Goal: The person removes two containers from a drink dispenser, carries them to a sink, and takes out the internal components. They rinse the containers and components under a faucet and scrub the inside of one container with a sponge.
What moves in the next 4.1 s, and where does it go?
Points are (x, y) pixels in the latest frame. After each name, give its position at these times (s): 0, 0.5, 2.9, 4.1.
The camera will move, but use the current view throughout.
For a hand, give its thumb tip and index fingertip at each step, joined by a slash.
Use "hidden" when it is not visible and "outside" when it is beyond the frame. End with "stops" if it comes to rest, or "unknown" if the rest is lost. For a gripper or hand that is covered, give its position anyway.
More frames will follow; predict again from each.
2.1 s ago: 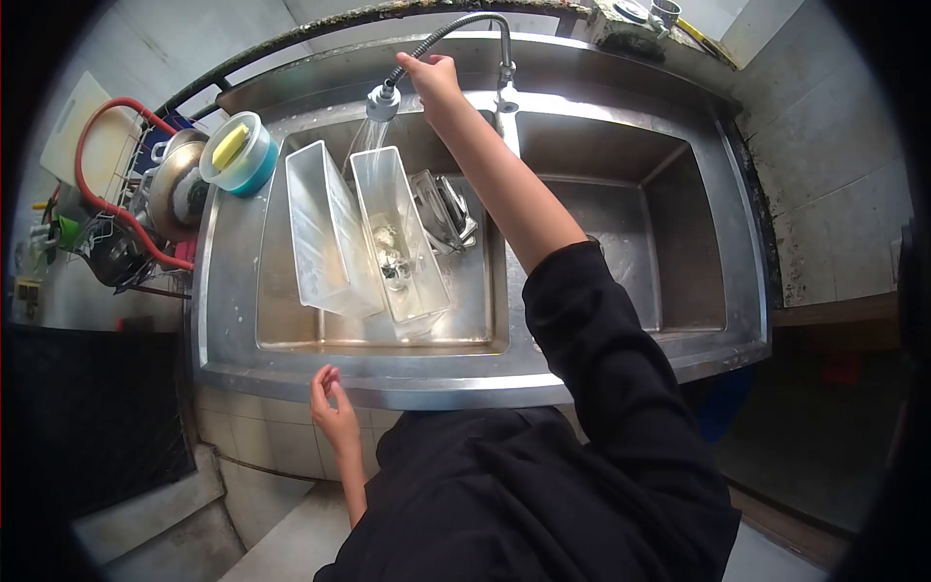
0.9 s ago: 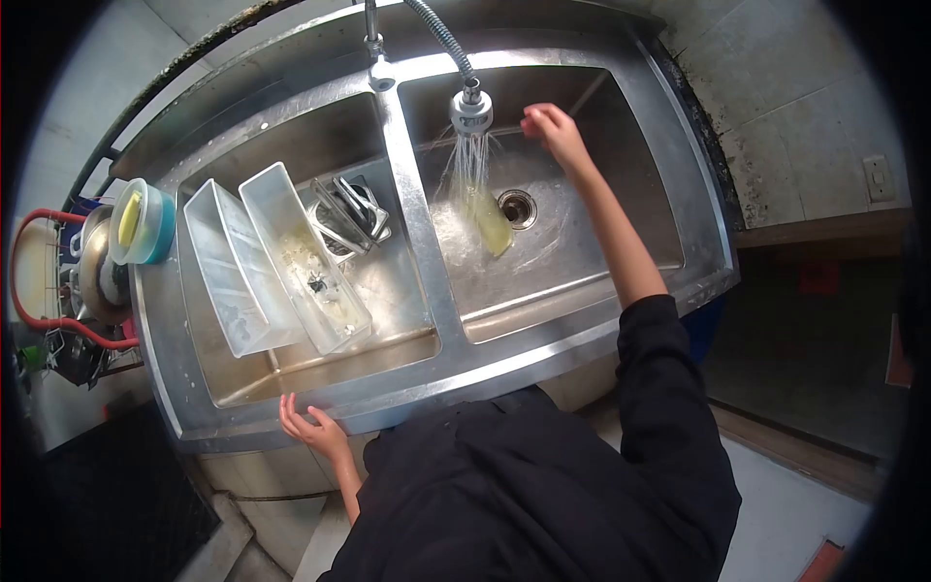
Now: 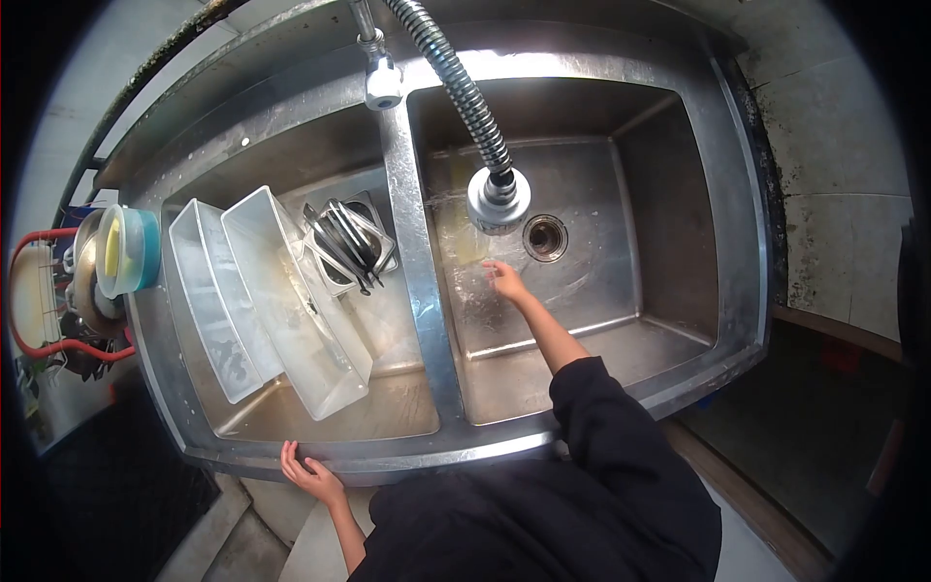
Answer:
yellowish translucent plastic piece: (468, 236) (468, 236) (468, 236) (508, 276)
right hand: (488, 279)/(480, 260) (523, 213)/(517, 201) outside (513, 272)/(520, 262)

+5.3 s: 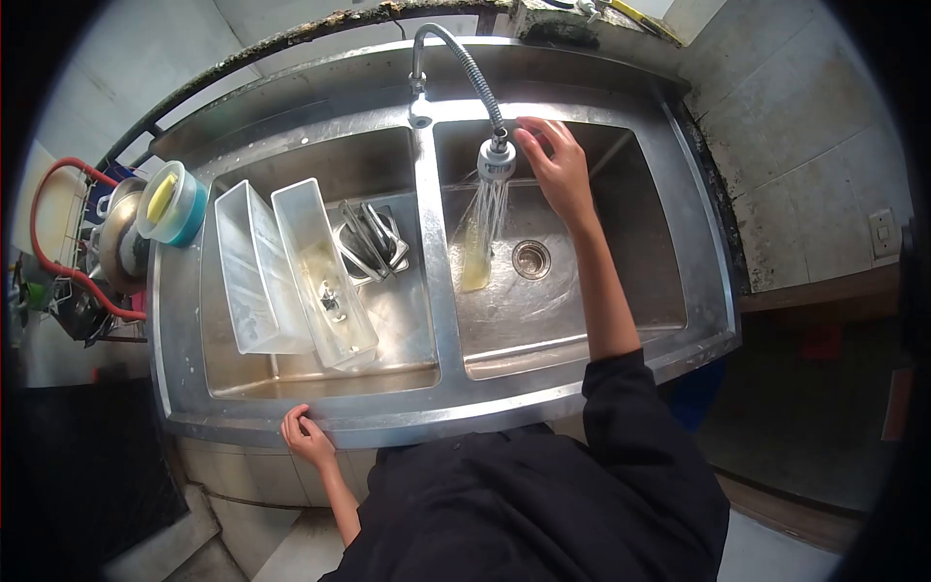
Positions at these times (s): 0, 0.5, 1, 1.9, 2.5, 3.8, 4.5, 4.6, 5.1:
flexible metal faucet with spray head: (479, 80) (472, 74) (472, 74) (465, 44) stops
clear rectangular dispenser container: (324, 274) (324, 274) (324, 274) (324, 274) (294, 288) (292, 273) stops
clear rectangular dispenser container: (258, 272) (258, 272) (258, 272) (258, 272) (247, 276) (233, 264) (254, 267) stops
metal valve with red ring: hidden hidden hidden hidden (305, 362) hidden (332, 327) (350, 337) (231, 321)
left hand: (303, 420)/(305, 411) (301, 422)/(306, 414) (301, 424)/(306, 416) (265, 391)/(247, 382) (236, 337)/(236, 324) (235, 303)/(229, 285) (313, 337)/(313, 341) (312, 335)/(312, 338) (187, 317)/(202, 321)
right hand: (532, 127)/(530, 120) (488, 126)/(498, 123) (490, 131)/(499, 130) (370, 325)/(370, 299) (313, 321)/(322, 318) (368, 364)/(370, 363) (317, 338)/(327, 331) (343, 345)/(346, 339) (220, 330)/(229, 314)

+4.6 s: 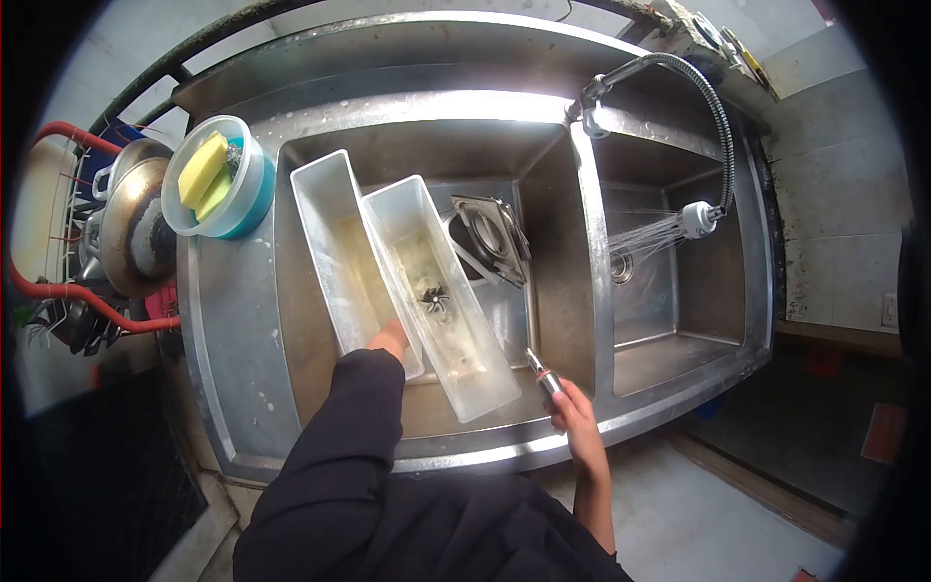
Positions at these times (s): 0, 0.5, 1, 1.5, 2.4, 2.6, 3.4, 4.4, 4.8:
metal valve with red ring: (545, 378) (422, 389) (219, 325) stops
metal valve with red ring: hidden (328, 352) (218, 370) (218, 351) stops
black round impeller: (432, 300) hidden hidden hidden (429, 274) (429, 279) hidden hidden hidden
clear plastic plate with holes: hidden hidden hidden hidden hidden hidden (431, 294) (251, 389) (249, 397)
left hand: (405, 339)/(403, 342) (320, 381)/(335, 377) (229, 367)/(212, 364) (251, 388)/(219, 386) (303, 388)/(296, 373) (304, 392)/(299, 376) (295, 407)/(292, 393) (262, 448)/(234, 438) (268, 442)/(246, 427)
right hand: (556, 393)/(545, 382) (425, 413)/(411, 378) (219, 344)/(212, 324) (438, 287)/(434, 284) (428, 310)/(422, 284) (432, 316)/(426, 290) (433, 306)/(436, 304) (246, 416)/(255, 404) (243, 379)/(241, 362)

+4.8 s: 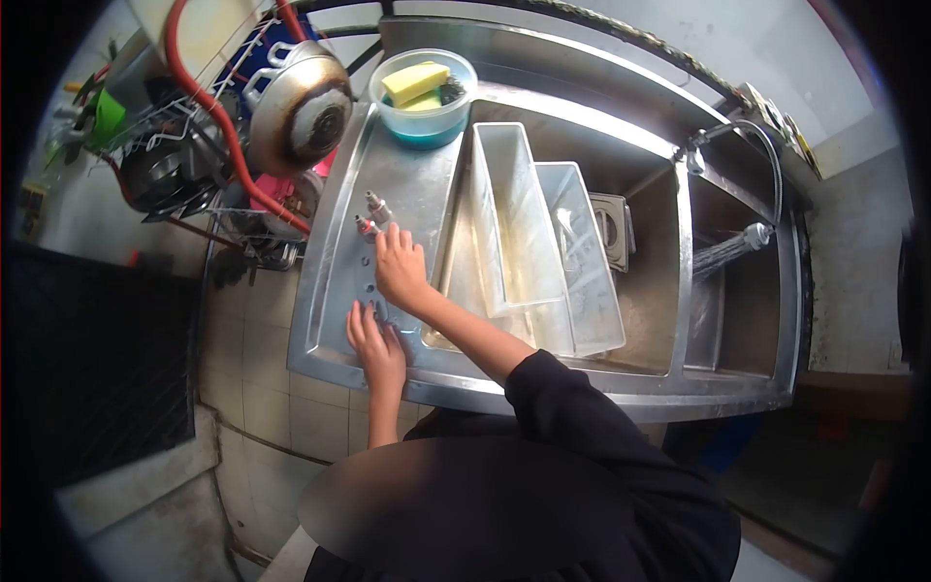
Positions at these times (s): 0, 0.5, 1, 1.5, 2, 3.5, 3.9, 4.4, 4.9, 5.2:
clear rectangular dispenser container: (582, 259) (577, 257) (578, 260) (590, 254) (659, 251) (693, 267) (640, 274) (597, 257) (567, 250) (583, 240)
clear rectangular dispenser container: (516, 226) (516, 226) (494, 229) (491, 244) (483, 230) stops
yellow sponge: (415, 81) (415, 81) (415, 81) (415, 81) (415, 81) (415, 81) (415, 81) (415, 81) (404, 94) (390, 58)
left hand: (387, 328)/(370, 305) (485, 320)/(487, 296) (493, 304)/(498, 306) (481, 338)/(485, 319) (607, 337)/(587, 249) (584, 376)/(594, 324) (568, 197)/(568, 209) (579, 290)/(563, 258) (577, 286)/(546, 250) (564, 281)/(532, 239)
right hand: (383, 263)/(390, 245) (600, 309)/(611, 291) (594, 352)/(596, 349) (636, 167)/(631, 180) (771, 164)/(759, 171) (789, 183)/(777, 191) (667, 276)/(661, 264) (560, 273)/(551, 267) (389, 99)/(393, 91) (381, 61)/(395, 50)

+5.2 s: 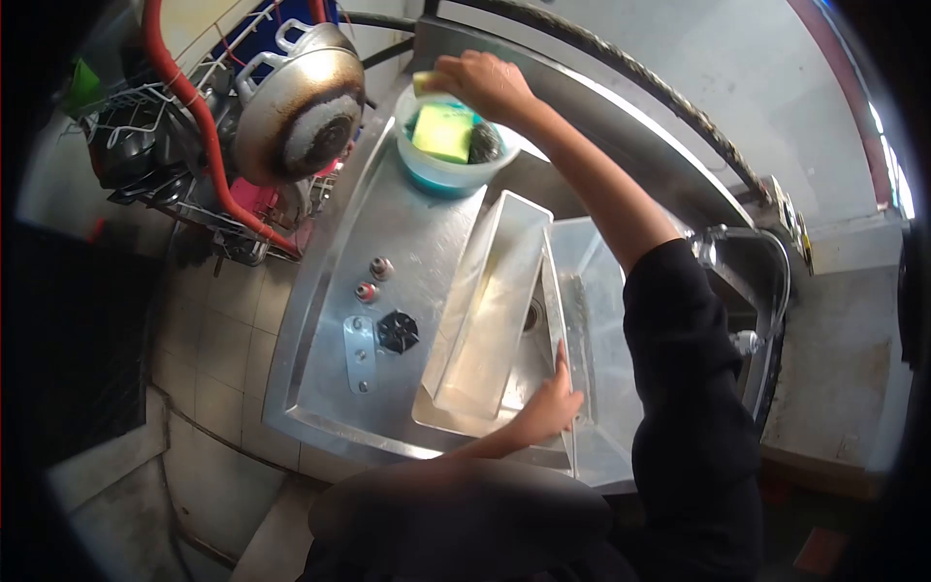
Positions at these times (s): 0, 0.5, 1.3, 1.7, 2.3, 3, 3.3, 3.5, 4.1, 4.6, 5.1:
clear rectangular dispenser container: (599, 349) (629, 386) (640, 409) (637, 404) (626, 397) (665, 412) (667, 414) (672, 413) (670, 409) (671, 406) (677, 404)
yellow sponge: (433, 83) (657, 408) (587, 372) (571, 376) (608, 282) (616, 313) (632, 317) (642, 298) (620, 308) (653, 310) (649, 300)
left hand: (577, 395)/(550, 340) (607, 443)/(596, 393) (614, 488)/(609, 459) (585, 485)/(591, 451) (573, 483)/(591, 445) (592, 486)/(612, 452) (591, 486)/(614, 451) (586, 489)/(614, 456) (590, 484)/(614, 446) (589, 484)/(618, 453) (597, 484)/(624, 453)
right hand: (426, 89)/(443, 76) (662, 429)/(674, 417) (589, 377)/(595, 361) (572, 383)/(565, 374) (614, 302)/(617, 293) (612, 327)/(626, 323) (626, 330)/(646, 328) (640, 317)/(653, 310) (619, 330)/(628, 321) (642, 328)/(662, 317) (649, 315)/(660, 310)

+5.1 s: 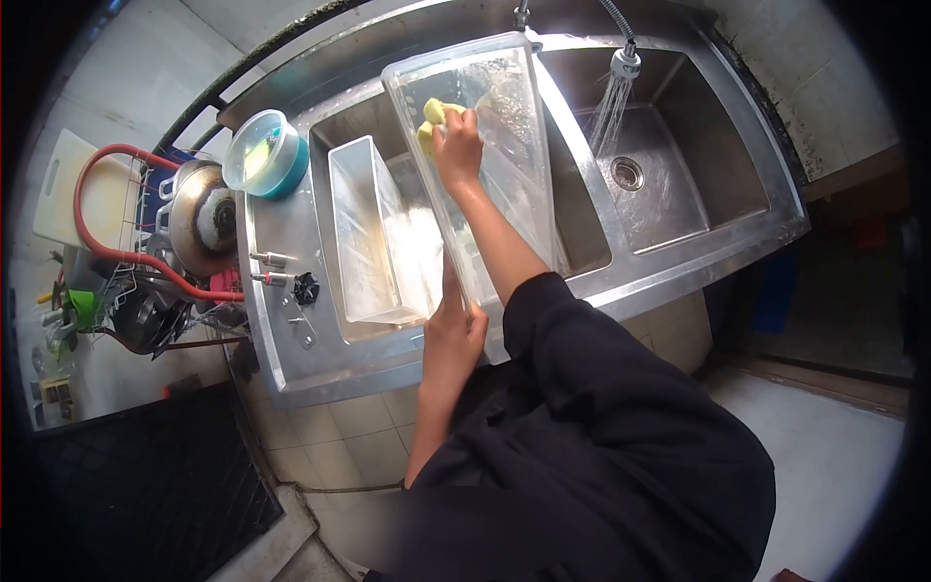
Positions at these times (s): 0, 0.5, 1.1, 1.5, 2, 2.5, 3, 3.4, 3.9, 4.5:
clear rectangular dispenser container: (477, 167) (471, 166) (464, 171) (475, 171) (455, 173) (454, 176) (466, 181) stops
yellow sponge: (436, 119) (446, 131) (455, 169) (447, 105) (471, 191) (457, 200) (458, 220) (446, 190) (454, 199) (456, 200)
left hand: (475, 308)/(440, 253) (475, 312)/(438, 257) (471, 304)/(439, 252) (472, 317)/(440, 265) (463, 305)/(432, 258) (465, 301)/(432, 252) (469, 305)/(436, 255) (462, 306)/(429, 255) (465, 297)/(431, 248) (465, 286)/(435, 239)
right hand: (435, 129)/(445, 116) (450, 137)/(462, 125) (454, 184)/(456, 171) (442, 120)/(451, 103) (469, 202)/(475, 194) (458, 216)/(462, 206) (461, 225)/(461, 213) (447, 197)/(447, 179) (455, 200)/(454, 198) (458, 208)/(454, 204)

